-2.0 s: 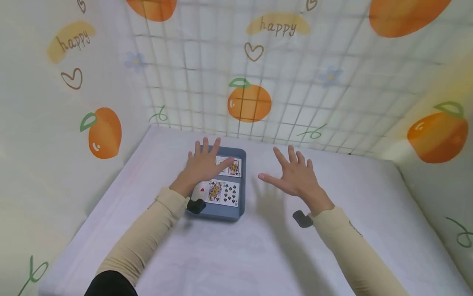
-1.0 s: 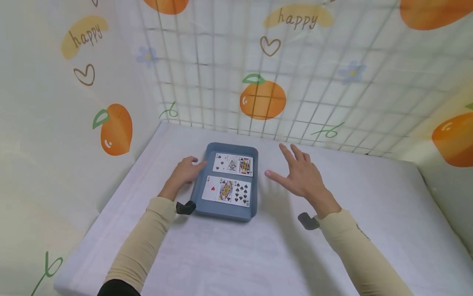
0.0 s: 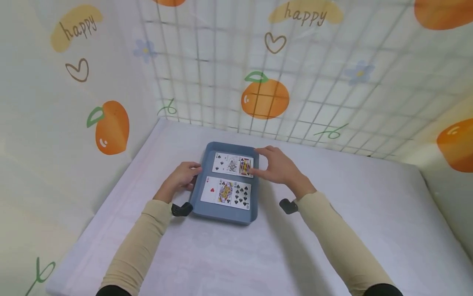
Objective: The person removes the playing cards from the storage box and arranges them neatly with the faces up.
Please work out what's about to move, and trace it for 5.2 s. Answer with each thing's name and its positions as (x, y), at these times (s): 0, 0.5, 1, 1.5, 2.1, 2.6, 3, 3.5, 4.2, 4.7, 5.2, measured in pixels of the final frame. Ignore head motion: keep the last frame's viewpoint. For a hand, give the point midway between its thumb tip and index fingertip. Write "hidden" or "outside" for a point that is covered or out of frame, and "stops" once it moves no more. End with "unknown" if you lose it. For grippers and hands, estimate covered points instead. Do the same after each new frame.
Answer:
king of spades playing card: (245, 167) (245, 167) (244, 165) (245, 166) (245, 165) (244, 164) (251, 158) (274, 162) (274, 175) (271, 177) (270, 177)
right hand: (266, 161) (257, 164) (252, 165) (254, 165) (254, 166) (253, 165) (261, 159) (284, 163) (283, 175) (280, 178) (279, 178)

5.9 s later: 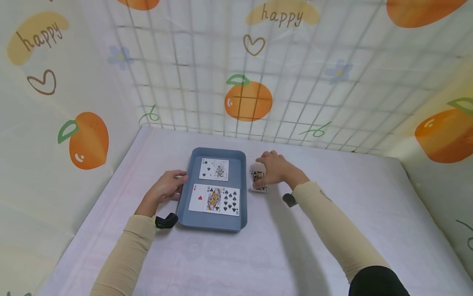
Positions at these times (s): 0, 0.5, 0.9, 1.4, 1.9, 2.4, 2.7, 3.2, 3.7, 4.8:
joker playing card: (220, 170) (220, 170) (220, 170) (220, 170) (220, 170) (219, 170) (218, 170) (218, 170) (218, 171) (235, 160)
right hand: (269, 171) (265, 164) (255, 157) (242, 160) (233, 163) (230, 165) (227, 167) (227, 168) (228, 169) (247, 161)

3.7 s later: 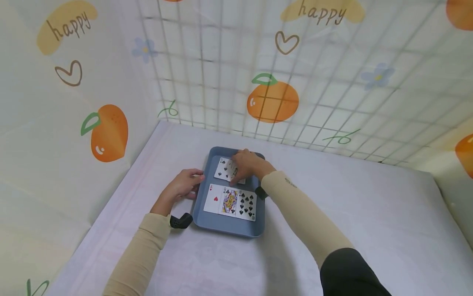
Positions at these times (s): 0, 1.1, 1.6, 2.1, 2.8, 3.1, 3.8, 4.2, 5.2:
joker playing card: (235, 172) (255, 163) (280, 165) (299, 174) (301, 186) (300, 187) (303, 187) stops
right hand: (246, 171) (267, 164) (290, 167) (309, 175) (310, 187) (308, 187) (311, 189) (309, 179) (262, 161)

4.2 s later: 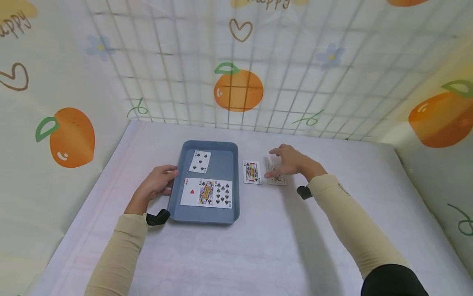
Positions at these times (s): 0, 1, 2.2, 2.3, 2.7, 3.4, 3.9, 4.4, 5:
five of spades playing card: (200, 161) (200, 161) (197, 161) (197, 161) (197, 161) (197, 161) (211, 154) (252, 154) (289, 163)
right hand: (281, 164) (233, 151) (211, 159) (211, 159) (210, 159) (212, 160) (225, 155) (263, 154) (299, 162)

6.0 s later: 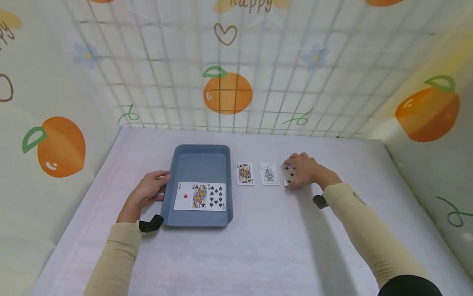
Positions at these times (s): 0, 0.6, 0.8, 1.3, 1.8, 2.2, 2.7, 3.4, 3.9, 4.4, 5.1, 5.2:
ten of spades playing card: (217, 197) (217, 197) (217, 197) (217, 197) (217, 197) (217, 197) (216, 195) (215, 195) (212, 194) (227, 176) (250, 191) (249, 195)
right hand: (298, 173) (299, 174) (298, 173) (289, 166) (261, 166) (239, 179) (225, 192) (225, 194) (222, 191) (238, 174) (260, 189) (259, 194)

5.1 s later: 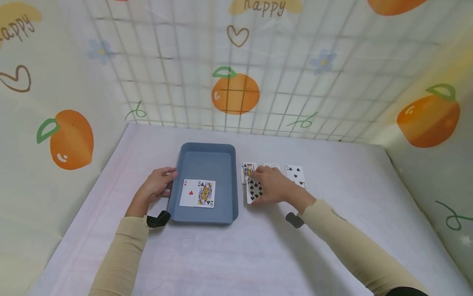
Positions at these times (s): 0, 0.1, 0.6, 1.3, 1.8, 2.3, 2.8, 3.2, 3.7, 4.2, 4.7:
ten of spades playing card: (255, 190) (254, 194) (251, 202) stops
queen of clubs playing card: (206, 193) (206, 193) (206, 193) (206, 193) (206, 193) (206, 193) (205, 192) (205, 192) (204, 193) (203, 192) (220, 182)
right hand: (265, 189) (264, 193) (260, 201) (259, 199) (255, 183) (231, 181) (220, 190) (217, 192) (218, 192) (218, 191) (233, 181)

